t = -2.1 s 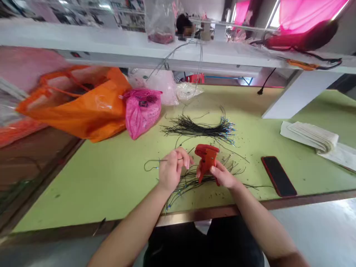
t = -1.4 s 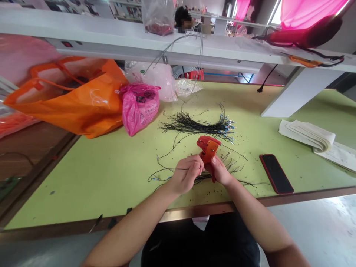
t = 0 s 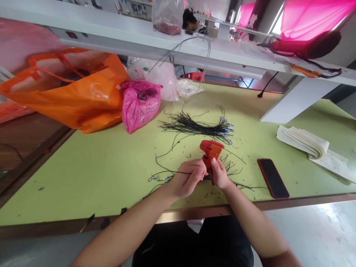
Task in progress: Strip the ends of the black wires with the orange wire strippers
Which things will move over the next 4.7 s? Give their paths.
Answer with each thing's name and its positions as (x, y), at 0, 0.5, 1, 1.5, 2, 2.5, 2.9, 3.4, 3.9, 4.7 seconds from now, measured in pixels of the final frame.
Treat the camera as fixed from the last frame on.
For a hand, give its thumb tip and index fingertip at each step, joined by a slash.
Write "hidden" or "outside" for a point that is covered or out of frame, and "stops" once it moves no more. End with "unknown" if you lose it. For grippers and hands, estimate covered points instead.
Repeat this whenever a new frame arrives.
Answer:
orange wire strippers: (212, 154) (212, 154) (212, 155) (213, 154) (226, 150) (255, 147) (261, 149) (254, 149) (246, 147) (246, 147)
single black wire: (167, 171) (166, 173) (166, 174) (167, 174) (171, 170) (182, 178) hidden hidden hidden hidden
left hand: (202, 169)/(199, 185) (201, 171)/(199, 186) (201, 172)/(200, 187) (202, 172)/(201, 188) (200, 163)/(208, 169) (170, 173)/(167, 188) (190, 171)/(189, 193) (210, 176)/(210, 169) (197, 126)/(195, 123) (190, 111)/(188, 116)
right hand: (212, 158)/(207, 166) (211, 159)/(207, 167) (212, 159)/(207, 167) (215, 156)/(208, 166) (212, 161)/(213, 157) (238, 151)/(240, 149) (247, 150)/(246, 149) (241, 150)/(240, 148) (236, 151)/(233, 148) (238, 148)/(235, 147)

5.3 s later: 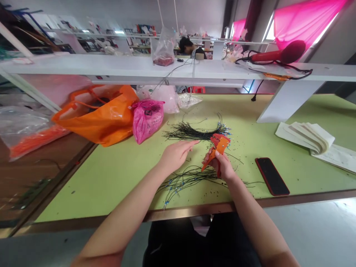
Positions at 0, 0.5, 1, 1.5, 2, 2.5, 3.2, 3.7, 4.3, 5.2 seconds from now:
orange wire strippers: (219, 148) (206, 156) (209, 155) (208, 157) (206, 157) (206, 156) (207, 154) (213, 151) (203, 157) (203, 157)
single black wire: (188, 147) (186, 150) (186, 149) (186, 151) (187, 151) (185, 152) (177, 152) (156, 139) (170, 151) (158, 147)
left hand: (187, 148)/(198, 144) (182, 151)/(190, 150) (183, 148)/(188, 150) (184, 150)/(189, 152) (191, 152)/(192, 153) (191, 150)/(192, 159) (177, 139)/(175, 148) (145, 128)/(148, 142) (186, 144)/(191, 160) (178, 139)/(174, 160)
right hand: (216, 152)/(210, 154) (205, 161)/(201, 165) (210, 158)/(203, 164) (209, 160)/(203, 167) (205, 160)/(204, 168) (204, 159)/(206, 170) (212, 156)/(205, 167) (217, 154)/(209, 163) (203, 162)/(200, 171) (214, 160)/(200, 170)

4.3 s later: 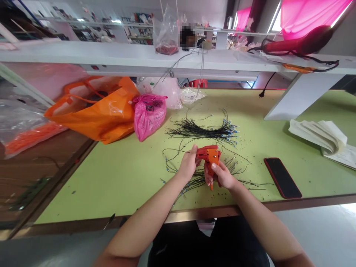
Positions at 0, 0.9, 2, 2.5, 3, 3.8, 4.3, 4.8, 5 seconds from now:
orange wire strippers: (211, 158) (211, 158) (212, 159) (226, 152) (214, 159) stops
single black wire: (175, 151) (164, 147) (154, 147) (155, 146) (154, 150) (158, 148) stops
left hand: (194, 143)/(198, 160) (185, 138)/(181, 161) (166, 133)/(162, 158) (164, 131)/(162, 158) (162, 134)/(162, 163) (166, 134)/(163, 163) (168, 135)/(164, 164) stops
right hand: (212, 164)/(208, 172) (224, 161)/(207, 171) (221, 166)/(205, 173) (228, 157)/(217, 161) (220, 163)/(208, 171) (221, 164)/(208, 172) (215, 165)/(210, 171) stops

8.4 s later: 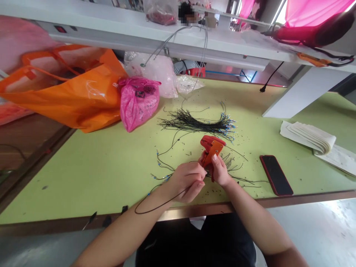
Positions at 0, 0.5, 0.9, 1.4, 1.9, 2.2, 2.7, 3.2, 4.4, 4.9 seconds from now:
orange wire strippers: (212, 150) (212, 151) (213, 151) (212, 151) (213, 152) (216, 150) (224, 146) (257, 142) stops
single black wire: (155, 208) (155, 209) (154, 211) (153, 212) (154, 213) (155, 214) (157, 198) (179, 174) hidden hidden
left hand: (202, 183)/(197, 190) (203, 184)/(197, 191) (203, 186)/(197, 193) (203, 186)/(197, 194) (204, 187)/(198, 194) (204, 189)/(198, 196) (202, 182)/(199, 192) (193, 159)/(193, 180) (192, 177)/(193, 160) (184, 173)/(187, 161)
right hand: (214, 154)/(203, 160) (213, 155)/(203, 162) (214, 155)/(204, 162) (213, 155)/(204, 164) (213, 156)/(205, 166) (217, 153)/(208, 165) (214, 157)/(213, 155) (246, 144)/(243, 145) (250, 144)/(243, 145) (250, 144)/(242, 145)

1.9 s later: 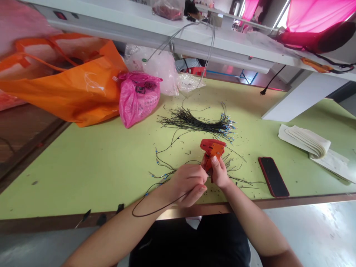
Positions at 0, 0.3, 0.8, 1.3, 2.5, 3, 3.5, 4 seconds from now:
orange wire strippers: (213, 152) (216, 151) (225, 146) (257, 144) (256, 146) (256, 145) (252, 145) (241, 145)
single black wire: (153, 212) (154, 213) (157, 197) (178, 173) hidden hidden hidden hidden
loose bunch of black wires: (209, 174) (209, 174) (209, 174) (209, 174) (205, 172) (204, 173) (206, 172) (200, 173)
left hand: (205, 187)/(198, 194) (205, 189)/(198, 196) (203, 182)/(199, 192) (193, 159)/(192, 179) (191, 177)/(192, 159) (182, 173)/(186, 160) (194, 175)/(198, 165) (187, 176)/(187, 160)
right hand: (213, 156)/(204, 165) (218, 153)/(207, 165) (215, 158)/(213, 156) (247, 146)/(243, 146) (251, 146)/(243, 146) (251, 146)/(243, 146) (247, 147)/(240, 146) (236, 147)/(230, 146)

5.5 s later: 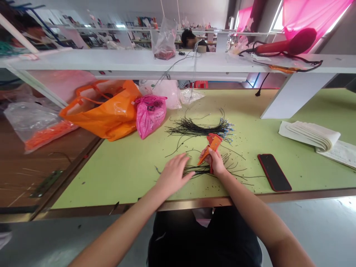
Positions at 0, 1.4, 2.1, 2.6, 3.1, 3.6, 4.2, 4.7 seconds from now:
orange wire strippers: (212, 147) (230, 142) stops
single black wire: hidden hidden hidden hidden hidden hidden (213, 111) (179, 140)
left hand: (190, 171)/(188, 159) (192, 136)/(192, 134) (206, 117)/(204, 116) (204, 139)/(200, 120) (208, 137)/(210, 129) (213, 131)/(211, 134) (213, 113)/(214, 114) (185, 138)/(188, 143)
right hand: (210, 148)/(206, 151) (227, 143)/(221, 144) (227, 143)/(221, 143) (229, 142)/(223, 143) (228, 143)/(223, 144) (227, 143)/(222, 144) (228, 143)/(222, 143) (220, 144)/(222, 142)

